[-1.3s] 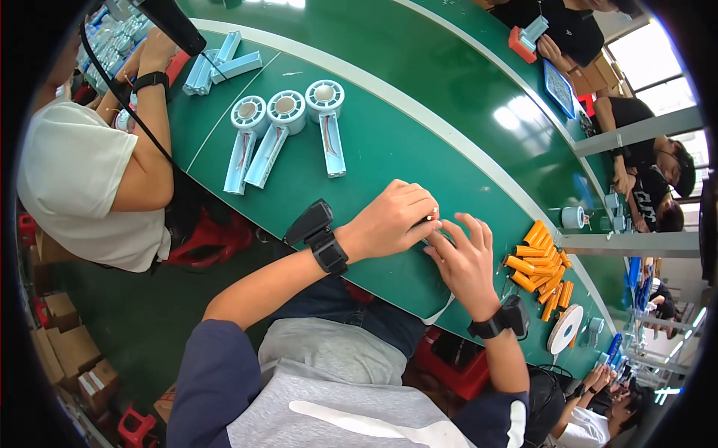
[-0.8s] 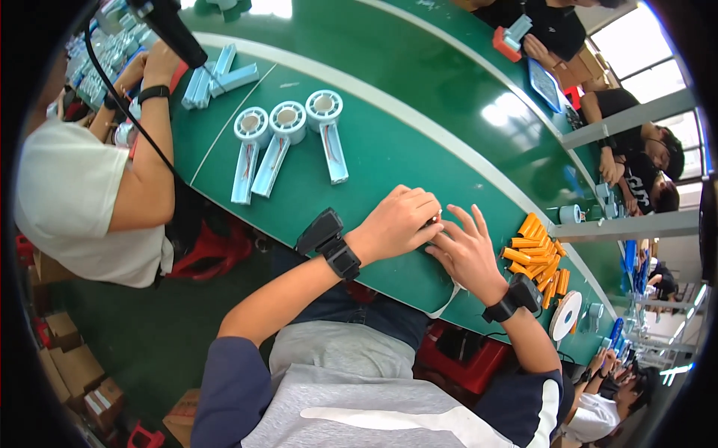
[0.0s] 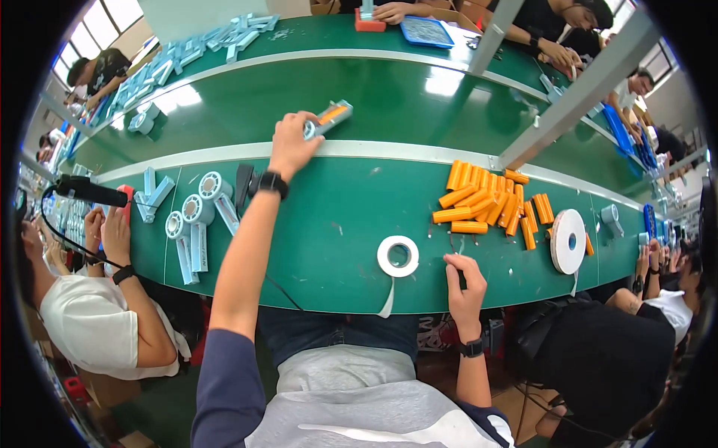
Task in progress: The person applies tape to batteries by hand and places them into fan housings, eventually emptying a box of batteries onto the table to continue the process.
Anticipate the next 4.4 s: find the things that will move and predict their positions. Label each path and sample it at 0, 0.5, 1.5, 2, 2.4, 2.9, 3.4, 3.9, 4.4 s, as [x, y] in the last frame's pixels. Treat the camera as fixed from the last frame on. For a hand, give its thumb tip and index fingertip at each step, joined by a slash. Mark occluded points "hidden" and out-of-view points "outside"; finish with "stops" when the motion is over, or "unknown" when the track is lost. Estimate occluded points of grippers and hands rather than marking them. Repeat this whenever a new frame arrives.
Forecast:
light blue fan housing with battery: [324, 120] [361, 126] stops
small white tape roll: [397, 255] [398, 256] [384, 262] [370, 238] [381, 234] [407, 281] [403, 270] [435, 330] [385, 233]
orange battery: [469, 227] [474, 246] [416, 281] [402, 239] [415, 242] [445, 254] [441, 259] [530, 200] [465, 307]
left hand: [320, 143]/[318, 124] [380, 265]/[397, 253] [376, 287]/[381, 270] [370, 271]/[366, 254] [382, 283]/[366, 271] [377, 295]/[376, 260] [404, 266]/[411, 250] [438, 301]/[441, 284] [468, 112]/[457, 112]
right hand: [453, 268]/[454, 258] [473, 257]/[479, 235] [411, 251]/[411, 250] [410, 204]/[409, 206] [424, 212]/[422, 213] [453, 218]/[454, 217] [449, 228]/[448, 228] [547, 188]/[542, 192] [478, 294]/[483, 294]

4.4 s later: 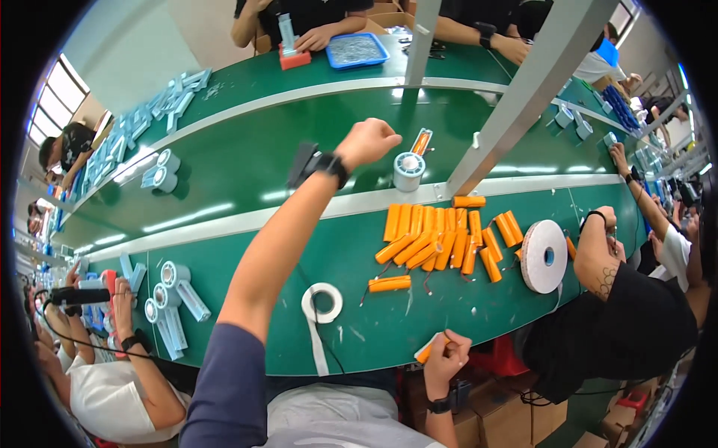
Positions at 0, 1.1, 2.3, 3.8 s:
orange battery: [427, 349] [466, 330] [297, 304] [256, 291]
light blue fan housing: [183, 288] [191, 294] [266, 323] [239, 298]
left hand: [399, 141]/[389, 141] [188, 285]/[188, 280] [270, 327]/[259, 325] [240, 307]/[236, 287]
right hand: [442, 333]/[447, 333] [476, 314]/[480, 310] [300, 302]/[298, 282] [292, 325]/[272, 300]

